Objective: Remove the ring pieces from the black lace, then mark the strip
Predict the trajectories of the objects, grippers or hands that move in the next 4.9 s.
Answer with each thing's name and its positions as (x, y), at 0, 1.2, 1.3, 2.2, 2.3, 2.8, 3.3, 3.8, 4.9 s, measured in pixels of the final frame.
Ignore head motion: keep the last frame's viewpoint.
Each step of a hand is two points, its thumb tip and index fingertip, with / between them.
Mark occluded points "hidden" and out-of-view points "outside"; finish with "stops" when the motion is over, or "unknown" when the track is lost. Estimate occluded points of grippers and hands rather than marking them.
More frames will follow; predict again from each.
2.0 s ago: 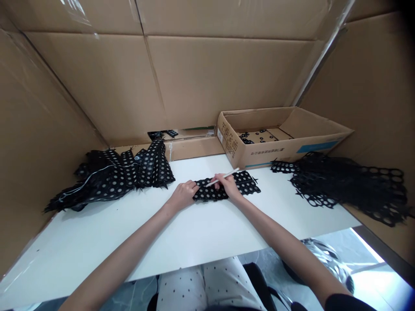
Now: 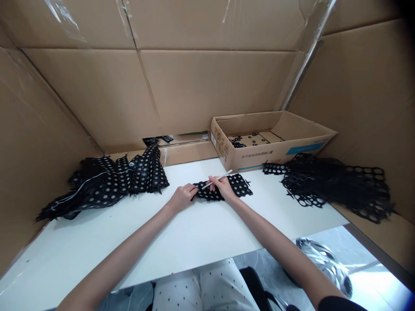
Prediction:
white marking pen: (217, 180) (216, 181) (217, 180) (224, 178) (224, 178) (219, 181) (227, 181) (223, 185) (229, 176)
left hand: (193, 194)/(197, 193) (196, 192)/(194, 184) (199, 195)/(194, 186) (197, 191)/(196, 181) (197, 190)/(196, 181) (196, 189)/(192, 185) (196, 189)/(192, 186) (195, 185)/(189, 182) (202, 197)/(203, 190)
right hand: (210, 177)/(207, 184) (211, 178)/(207, 185) (211, 179)/(207, 185) (218, 178)/(215, 184) (218, 178)/(215, 183) (212, 181)/(209, 185) (221, 182)/(222, 184) (213, 187)/(214, 188) (219, 174)/(221, 181)

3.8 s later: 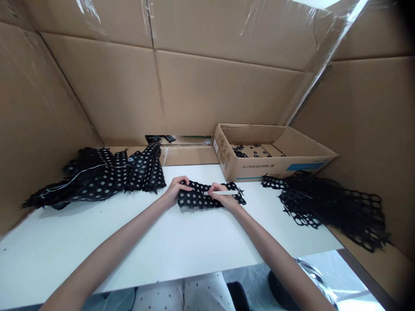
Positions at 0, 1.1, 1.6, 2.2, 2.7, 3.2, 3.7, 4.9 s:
black perforated lace strip: (211, 195) (210, 196) (209, 195) (209, 197) (202, 205) (199, 205) stops
white marking pen: (221, 193) (228, 185) (227, 185) (225, 183) (221, 186) (220, 186) stops
left hand: (192, 190)/(187, 186) (198, 202)/(200, 196) (201, 199)/(201, 197) (201, 185)/(198, 185) (207, 192)/(202, 195) (210, 189)/(206, 191) (202, 200)/(204, 190) (199, 197)/(197, 185)
right hand: (211, 194)/(211, 195) (218, 181)/(220, 189) (217, 181)/(215, 190) (215, 184)/(219, 186) (218, 181)/(219, 185) (221, 181)/(220, 187) (220, 181)/(219, 186) (217, 184)/(217, 187)

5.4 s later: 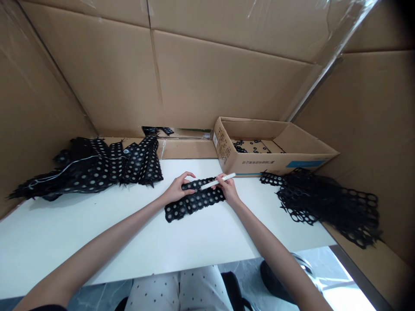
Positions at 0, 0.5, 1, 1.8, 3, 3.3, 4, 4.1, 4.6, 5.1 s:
white marking pen: (218, 181) (216, 182) (213, 184) (220, 178) (220, 179) (219, 179) (223, 179) stops
left hand: (196, 191)/(195, 179) (196, 191)/(195, 180) (195, 191)/(194, 180) (201, 194)/(195, 187) stops
right hand: (218, 177)/(217, 181) (214, 179)/(214, 181) (210, 183)/(209, 189) (216, 175)/(213, 182) (217, 175)/(213, 182) (214, 176)/(212, 182) (220, 173)/(217, 181) stops

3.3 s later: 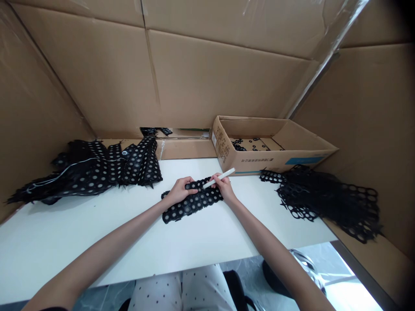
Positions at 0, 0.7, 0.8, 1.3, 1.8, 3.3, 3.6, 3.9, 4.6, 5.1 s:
white marking pen: (219, 178) (223, 177) (224, 177) (223, 177) (224, 176) (221, 176) (229, 175) (226, 174) stops
left hand: (198, 190)/(194, 187) (198, 190)/(193, 186) (198, 190)/(193, 186) (198, 189)/(193, 186) (197, 189)/(192, 186) (206, 180)/(201, 184) (204, 182)/(200, 185) (207, 186)/(203, 185) stops
right hand: (214, 175)/(212, 182) (220, 172)/(217, 180) (220, 172)/(217, 180) (221, 171)/(216, 179) (222, 171)/(218, 179) (217, 173)/(217, 179) (228, 169)/(224, 176) (218, 176)/(219, 176) (219, 176)/(217, 179) (217, 177)/(215, 180)

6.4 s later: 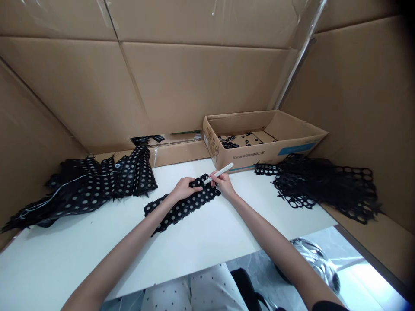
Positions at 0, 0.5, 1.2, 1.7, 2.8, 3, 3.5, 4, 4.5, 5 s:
black perforated lace strip: (182, 204) (182, 204) (180, 204) (177, 206) (177, 204) (178, 205) (174, 208) (173, 206) (174, 206) (192, 198)
left hand: (200, 188)/(196, 188) (200, 187)/(196, 189) (201, 186)/(198, 188) (197, 190)/(198, 186) (201, 185)/(198, 188) (201, 186)/(198, 189) (199, 189)/(199, 185) (203, 185)/(198, 188) (203, 185)/(198, 189) (199, 174)/(199, 171)

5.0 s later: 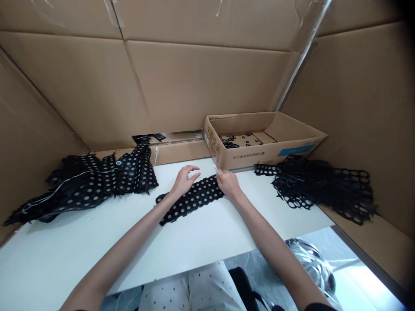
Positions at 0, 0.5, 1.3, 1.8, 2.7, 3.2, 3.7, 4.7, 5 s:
black perforated lace strip: (193, 197) (209, 192) (207, 193) (207, 191) stops
white marking pen: (216, 168) (248, 161) (209, 186) (204, 189) (199, 194) (207, 188) (205, 190) (212, 184) (210, 185)
left hand: (200, 173)/(200, 170) (185, 205)/(179, 194) (182, 195)/(181, 181) (180, 194)/(179, 182) (178, 195)/(181, 184) (180, 193)/(178, 185) (180, 191)/(175, 184) stops
right hand: (218, 175)/(217, 176) (242, 165)/(240, 166) (202, 187)/(202, 189) (197, 190)/(202, 189) (192, 199)/(197, 195) (201, 189)/(204, 189) (197, 192)/(201, 192) (206, 185)/(209, 186) (202, 188)/(207, 188)

